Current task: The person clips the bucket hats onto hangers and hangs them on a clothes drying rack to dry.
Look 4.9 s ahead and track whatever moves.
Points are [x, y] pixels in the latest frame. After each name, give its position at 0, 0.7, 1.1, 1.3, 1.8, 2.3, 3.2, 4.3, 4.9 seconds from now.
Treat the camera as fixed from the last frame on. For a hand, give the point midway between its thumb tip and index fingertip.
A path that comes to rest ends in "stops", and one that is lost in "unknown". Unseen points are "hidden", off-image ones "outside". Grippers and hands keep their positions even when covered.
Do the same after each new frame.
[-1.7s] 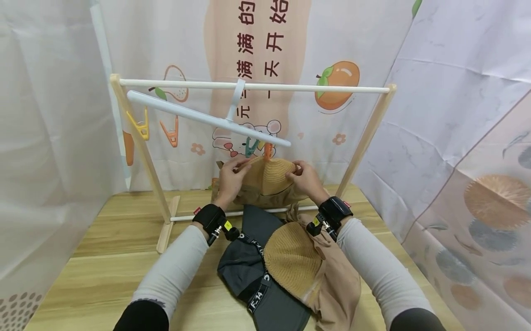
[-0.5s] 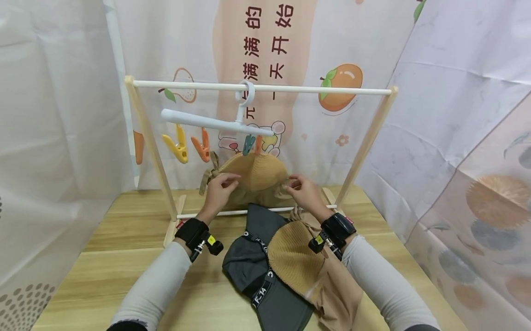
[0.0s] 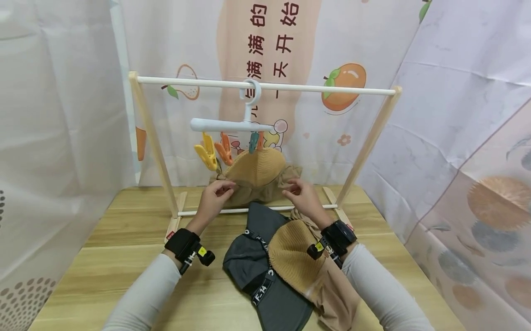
left hand: [238, 189] [233, 200] [232, 205] [234, 207] [238, 214] [239, 219] [238, 226] [242, 246] [243, 255]
right hand: [289, 187] [280, 199] [279, 203] [278, 206] [274, 216] [269, 226] [258, 239] [249, 273] [247, 283]

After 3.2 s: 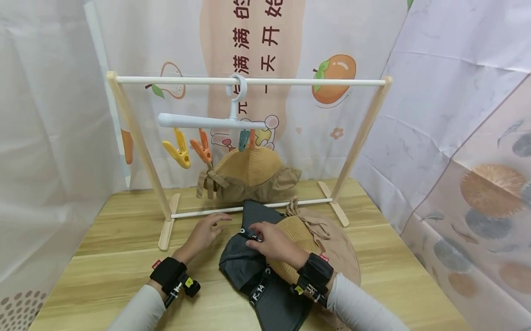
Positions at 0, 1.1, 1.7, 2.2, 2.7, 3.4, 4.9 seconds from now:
left hand: [232, 226] [236, 245] [238, 255] stops
right hand: [252, 238] [244, 273] [242, 283] [247, 286] stops

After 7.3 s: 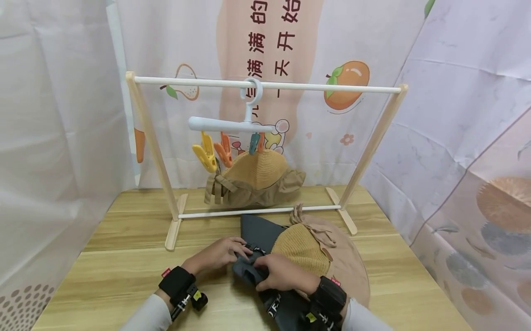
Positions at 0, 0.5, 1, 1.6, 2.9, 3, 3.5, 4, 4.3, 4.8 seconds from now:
left hand: [247, 260] [248, 256] [247, 246] [247, 242] [247, 231] [246, 230] [241, 221] [240, 217] [238, 214] [236, 210]
right hand: [257, 284] [261, 275] [264, 268] [267, 268] [273, 259] [274, 258] [278, 249] [281, 246] [280, 243] [283, 236]

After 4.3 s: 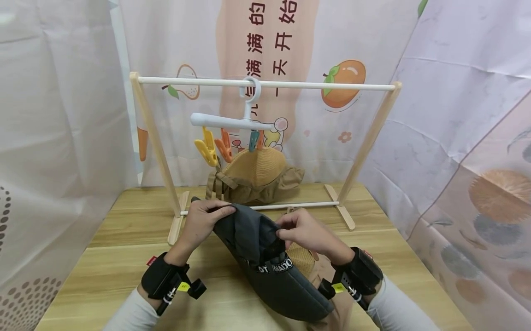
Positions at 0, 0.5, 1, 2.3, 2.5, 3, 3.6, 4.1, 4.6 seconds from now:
dark gray bucket hat with lettered band: [260, 253] [259, 249] [257, 247] [245, 228] stops
left hand: [238, 209] [236, 204] [237, 200] [226, 181] [228, 182] [231, 184] [234, 187] [239, 185] [240, 185]
right hand: [279, 236] [281, 229] [283, 225] [280, 218] [282, 220] [284, 216] [272, 201] [261, 202] [258, 202]

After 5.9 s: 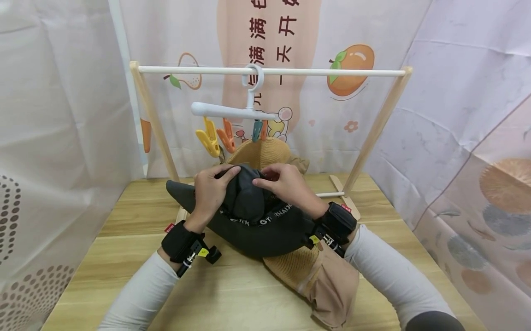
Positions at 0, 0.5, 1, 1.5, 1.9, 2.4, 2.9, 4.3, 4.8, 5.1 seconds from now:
dark gray bucket hat with lettered band: [249, 211] [252, 208] [250, 202] [249, 195] [249, 191] [249, 188] [249, 188] [249, 189] [251, 187] [252, 185]
left hand: [241, 167] [245, 165] [245, 156] [242, 153] [240, 155] [243, 150] [245, 149] [248, 151] [253, 146] [251, 143]
right hand: [261, 178] [263, 172] [263, 166] [260, 160] [260, 153] [263, 144] [263, 134] [258, 128] stops

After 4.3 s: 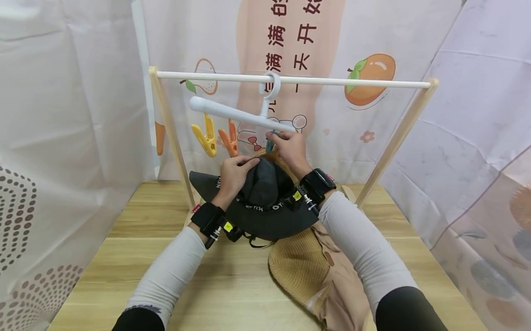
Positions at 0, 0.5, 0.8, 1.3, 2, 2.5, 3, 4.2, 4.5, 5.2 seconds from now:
dark gray bucket hat with lettered band: [261, 198] [263, 196] [264, 194] [263, 191] [264, 191] [263, 189] [263, 187] [266, 183] [264, 180] [266, 171]
left hand: [261, 159] [266, 154] [265, 151] [265, 144] [263, 145] [260, 145] [254, 153] [241, 171] [239, 171] [239, 167]
right hand: [273, 135] [271, 137] [271, 137] [270, 139] [271, 145] [279, 158] [288, 166] [303, 180] [304, 178] [304, 175]

